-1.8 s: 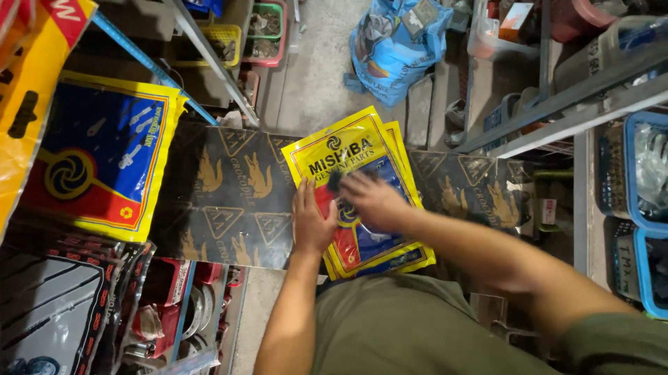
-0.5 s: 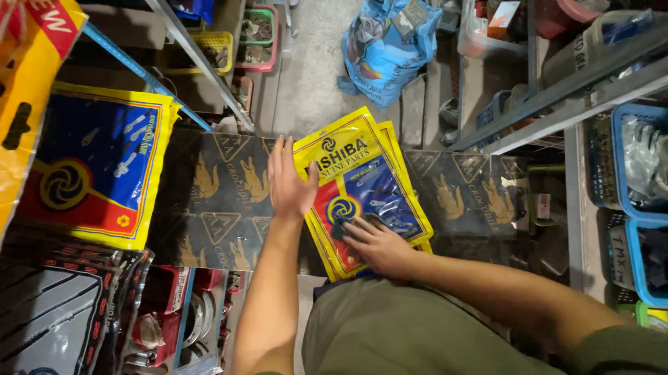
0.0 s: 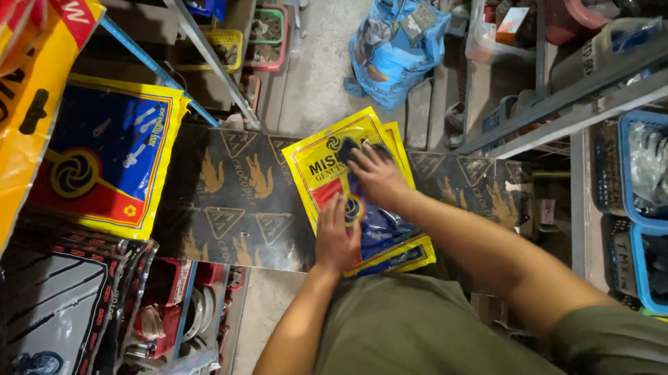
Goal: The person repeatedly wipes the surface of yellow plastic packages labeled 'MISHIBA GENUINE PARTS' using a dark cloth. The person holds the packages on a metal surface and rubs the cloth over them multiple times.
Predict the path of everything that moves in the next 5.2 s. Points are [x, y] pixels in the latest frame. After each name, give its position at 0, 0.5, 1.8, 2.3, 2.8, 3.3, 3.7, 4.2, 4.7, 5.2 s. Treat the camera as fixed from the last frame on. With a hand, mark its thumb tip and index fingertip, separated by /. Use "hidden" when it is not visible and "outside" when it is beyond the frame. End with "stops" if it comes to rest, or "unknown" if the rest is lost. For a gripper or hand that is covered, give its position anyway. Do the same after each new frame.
dark cloth: [357, 156] [364, 222] [329, 176] [362, 202] [287, 176] [348, 134] [369, 237] [282, 249] hidden hidden
yellow Mishiba plastic package: [355, 189] [356, 194] [354, 175] [339, 184] [350, 188] [339, 189] [340, 185] [336, 193] [341, 193] [343, 189]
left hand: [355, 220]/[345, 195] [327, 186]/[314, 165] [338, 227]/[326, 210] [322, 217]/[301, 199] [330, 233]/[307, 209] [333, 234]/[308, 206] [332, 242]/[300, 204] [330, 236]/[308, 215] [294, 199]/[280, 189] [350, 244]/[354, 219]
right hand: [361, 184]/[348, 166] [375, 244]/[359, 230] [345, 202]/[325, 182] [363, 215]/[349, 200] [295, 191]/[286, 183] [348, 159]/[343, 134] [356, 258]/[352, 235] [344, 208]/[338, 198] [352, 218]/[348, 203] [364, 211]/[360, 203]

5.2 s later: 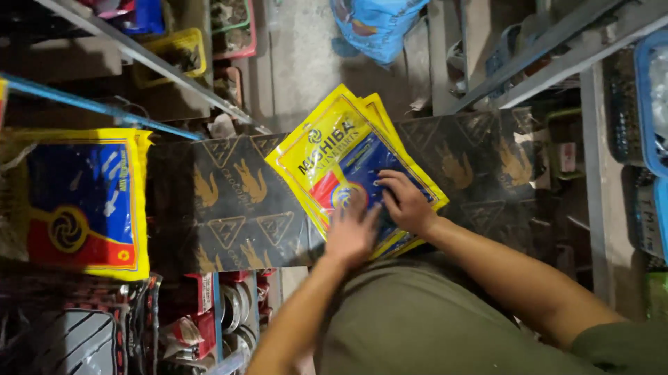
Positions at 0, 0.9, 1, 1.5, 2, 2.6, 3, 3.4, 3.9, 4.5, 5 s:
dark cloth: hidden [322, 171] [317, 163] [319, 172] [320, 174] [346, 206] [337, 179] [318, 202] [315, 161] [294, 161] [363, 198]
yellow Mishiba plastic package: [357, 173] [352, 170] [347, 168] [351, 178] [349, 178] [340, 174] [345, 176] [336, 184] [335, 179] [342, 182] [335, 177]
left hand: [374, 227]/[374, 201] [327, 189]/[315, 170] [323, 181]/[312, 163] [328, 193]/[311, 172] [323, 193]/[313, 173] [343, 211]/[339, 199] [342, 182]/[335, 170] [322, 213]/[317, 198] [333, 243]/[311, 216] [331, 227]/[317, 214] [328, 227]/[316, 213]
right hand: [384, 192]/[378, 185] [376, 185]/[373, 179] [369, 178]/[364, 171] [364, 199]/[359, 184] [346, 184]/[343, 174] [342, 181]/[341, 166] [350, 184]/[335, 166] [331, 232]/[310, 214] [323, 175]/[307, 162] [304, 166]/[280, 159] [364, 213]/[345, 189]

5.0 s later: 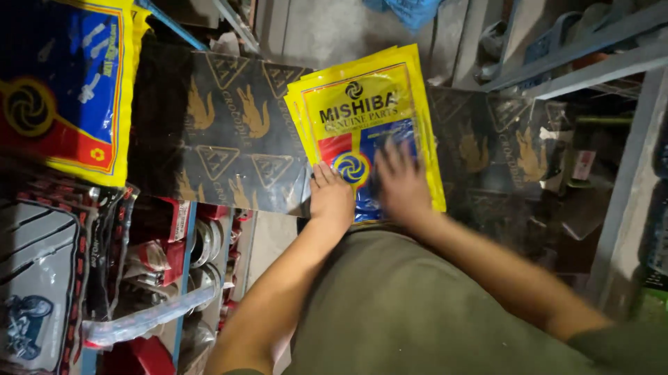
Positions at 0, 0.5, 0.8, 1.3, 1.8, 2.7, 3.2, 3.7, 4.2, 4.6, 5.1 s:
dark cloth: [388, 165] [346, 114] [334, 109] [424, 178] [404, 122] [373, 194] [385, 184] [390, 180] [377, 189] [384, 159] [410, 176]
yellow Mishiba plastic package: [364, 138] [372, 145] [377, 147] [373, 151] [381, 148] [378, 155] stops
left hand: [341, 186]/[332, 170] [352, 198]/[337, 173] [351, 191]/[337, 173] [356, 210]/[337, 179] [357, 210]/[349, 175] [350, 224]/[340, 184] [357, 212]/[340, 180] [361, 217]/[341, 182] [359, 216]/[339, 181] [352, 202]/[339, 180] [356, 217]/[338, 179]
right hand: [383, 181]/[374, 150] [341, 130]/[333, 111] [329, 119]/[323, 101] [402, 187]/[425, 157] [387, 141]/[391, 117] [362, 209]/[363, 183] [376, 199]/[371, 178] [383, 202]/[376, 174] [375, 197]/[365, 174] [383, 179]/[375, 150] [398, 196]/[398, 162]

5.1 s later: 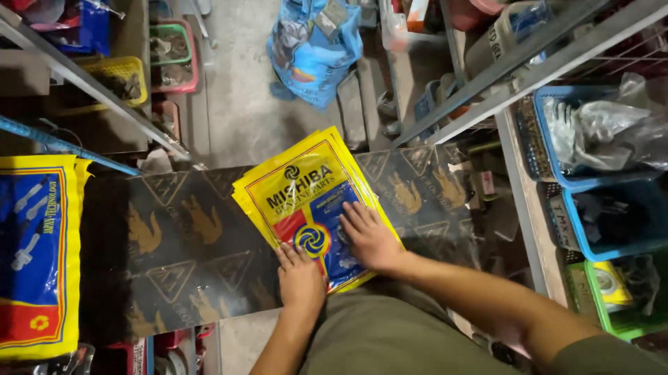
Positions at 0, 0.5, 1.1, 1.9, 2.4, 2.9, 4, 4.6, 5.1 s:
dark cloth: [355, 225] [344, 193] [270, 189] [289, 178] [289, 230] outside outside hidden hidden
yellow Mishiba plastic package: [320, 214] [315, 212] [315, 221] [310, 220] [308, 247] [203, 370] outside hidden hidden
left hand: [323, 276]/[294, 247] [321, 281]/[297, 248] [305, 269]/[294, 250] [319, 261]/[277, 251] [302, 283]/[279, 263] outside outside unknown
right hand: [351, 246]/[341, 217] [339, 215]/[327, 188] [276, 208]/[254, 191] [296, 194]/[272, 179] [286, 239]/[270, 221] outside unknown

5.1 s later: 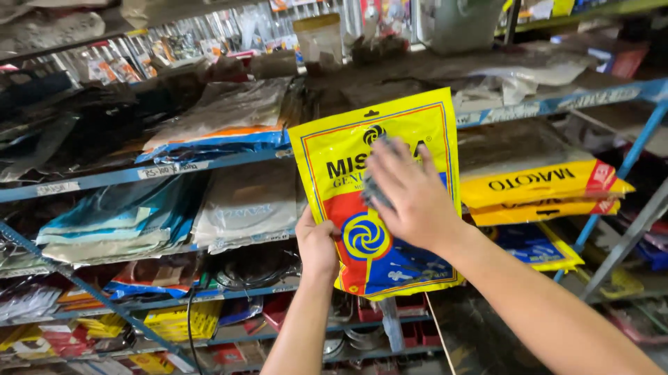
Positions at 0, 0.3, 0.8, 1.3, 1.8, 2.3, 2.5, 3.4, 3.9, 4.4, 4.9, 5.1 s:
dark cloth: [383, 179] [383, 153] [352, 161] [345, 168] [348, 188] [576, 164] [611, 233] outside outside outside outside outside
yellow Mishiba plastic package: [380, 194] [384, 191] [383, 189] [377, 185] [394, 190] [523, 233] [633, 259] outside outside outside outside outside
left hand: [336, 232]/[332, 201] [340, 229]/[335, 197] [338, 226]/[333, 196] [332, 225]/[327, 195] [346, 229]/[343, 203] [462, 263]/[470, 223] [536, 278]/[546, 238] outside outside outside outside outside
right hand: [368, 204]/[359, 167] [366, 184]/[362, 147] [340, 183]/[333, 150] [338, 188]/[329, 152] [352, 199]/[338, 166] [544, 168]/[571, 135] [583, 242]/[610, 207] outside outside outside outside outside

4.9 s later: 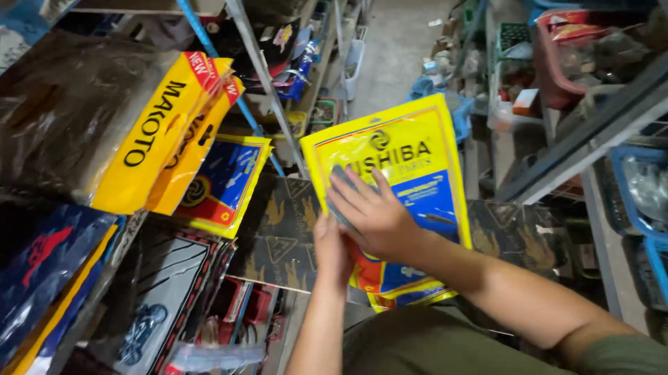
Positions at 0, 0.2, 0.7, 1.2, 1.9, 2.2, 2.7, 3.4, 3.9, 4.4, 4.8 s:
dark cloth: [344, 196] [379, 170] [390, 175] [362, 183] [314, 197] [340, 156] [341, 226] [355, 205] [343, 232] [312, 244] [271, 223]
yellow Mishiba plastic package: [388, 196] [361, 212] [367, 205] [376, 200] [337, 182] [330, 189] [347, 166] [329, 186] [350, 209] [305, 193] [292, 168]
left hand: [335, 209]/[346, 201] [308, 219]/[326, 218] [315, 221]/[329, 216] [365, 227]/[374, 227] [326, 235]/[340, 233] [323, 228]/[330, 222] [299, 210]/[313, 194] [280, 225]/[294, 204] [328, 254]/[329, 231] [282, 255]/[295, 231] [239, 217]/[260, 190]
right hand: [340, 224]/[329, 184] [372, 188]/[365, 157] [383, 184]/[384, 158] [370, 146]/[365, 130] [324, 212]/[300, 187] [342, 168]/[340, 130] [348, 238]/[338, 205] [363, 216]/[355, 180] [368, 228]/[350, 197] [318, 229]/[309, 195] [279, 214]/[271, 180]

